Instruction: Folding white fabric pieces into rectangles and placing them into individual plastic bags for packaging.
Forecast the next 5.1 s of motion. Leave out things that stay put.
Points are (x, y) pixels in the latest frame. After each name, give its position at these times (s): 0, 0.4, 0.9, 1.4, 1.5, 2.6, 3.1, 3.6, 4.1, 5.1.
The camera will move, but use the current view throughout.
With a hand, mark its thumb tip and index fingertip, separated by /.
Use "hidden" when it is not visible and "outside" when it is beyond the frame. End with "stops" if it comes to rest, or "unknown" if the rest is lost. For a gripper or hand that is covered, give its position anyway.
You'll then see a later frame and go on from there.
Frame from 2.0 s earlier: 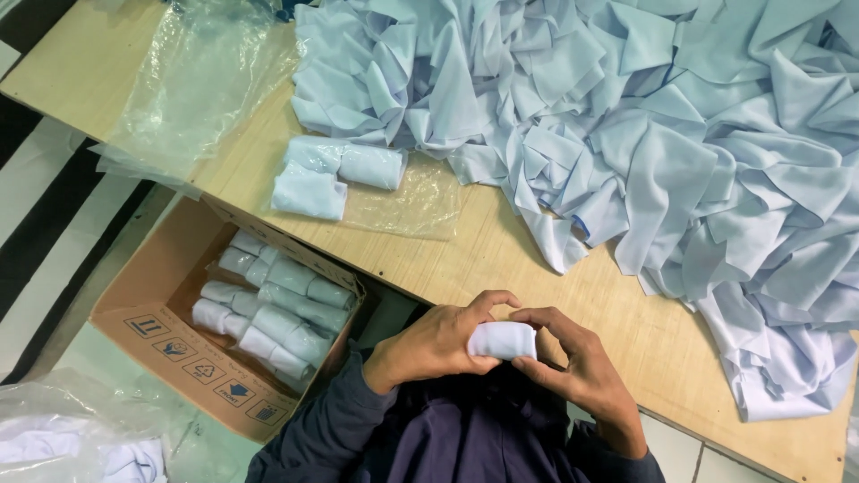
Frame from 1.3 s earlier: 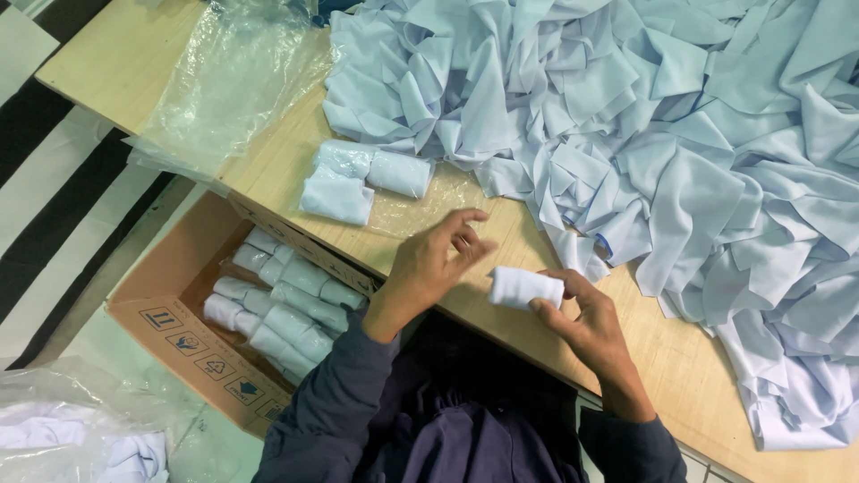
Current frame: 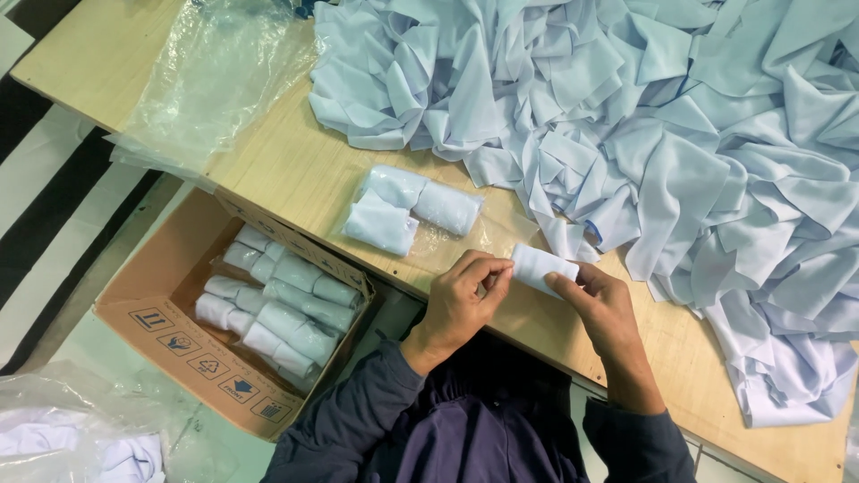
folded white fabric roll: (544, 270) (517, 259) (508, 252) (502, 269) (499, 270) (478, 258) (458, 255) (457, 257) (436, 270) (361, 296)
clear plastic bag of folded fabric: (429, 221) (433, 229) (442, 236) (445, 239) (446, 240) (446, 234) (445, 234) (441, 238) (443, 259) (375, 265)
left hand: (508, 269)/(510, 264) (525, 278)/(526, 273) (539, 297)/(541, 292) (460, 257)/(468, 229) (460, 260)/(468, 229) (484, 268)/(496, 234) (501, 301)/(501, 250) (495, 308)/(494, 272) (446, 325)/(424, 308) (350, 309)/(346, 333)
right hand: (543, 274)/(547, 270) (523, 274)/(532, 266) (517, 264)/(522, 271) (512, 279)/(518, 284) (506, 278)/(520, 285) (482, 270)/(490, 252) (545, 257)/(539, 237) (506, 244)/(508, 219) (489, 287)/(502, 277) (403, 305)/(425, 302)

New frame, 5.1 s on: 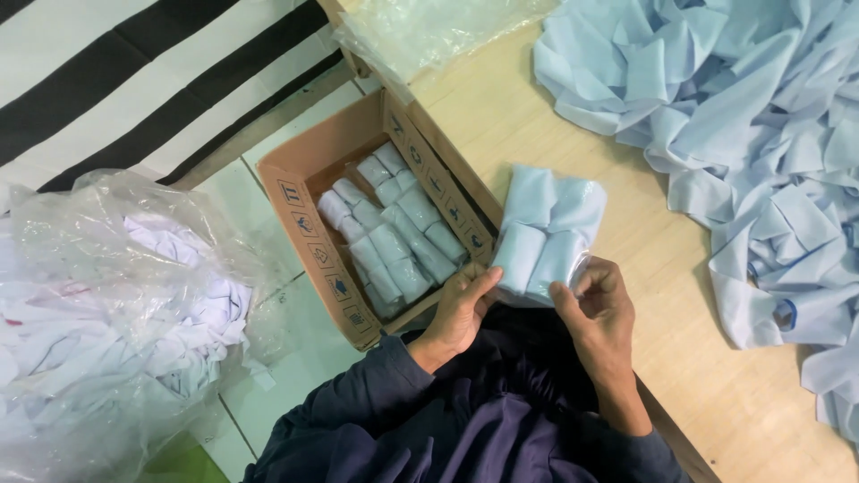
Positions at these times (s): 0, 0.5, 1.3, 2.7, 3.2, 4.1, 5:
folded white fabric roll: (518, 258) (396, 235) hidden hidden hidden hidden hidden
clear plastic bag of folded fabric: (546, 235) (394, 205) (372, 174) (435, 207) stops
empty clear plastic bag: hidden hidden hidden outside outside (558, 144) (605, 134)
pile of white fabric pieces: (745, 134) (745, 134) (745, 134) (745, 134) (745, 134) outside outside
left hand: (504, 265)/(486, 285) (395, 229)/(376, 209) (382, 201)/(368, 184) (435, 47)/(433, 14) (437, 67)/(442, 65) (519, 55)/(544, 49) outside
right hand: (558, 286)/(581, 293) (434, 237)/(423, 224) (380, 181)/(391, 171) (498, 70)/(492, 57) (538, 64)/(540, 11) (727, 179)/(753, 151) outside

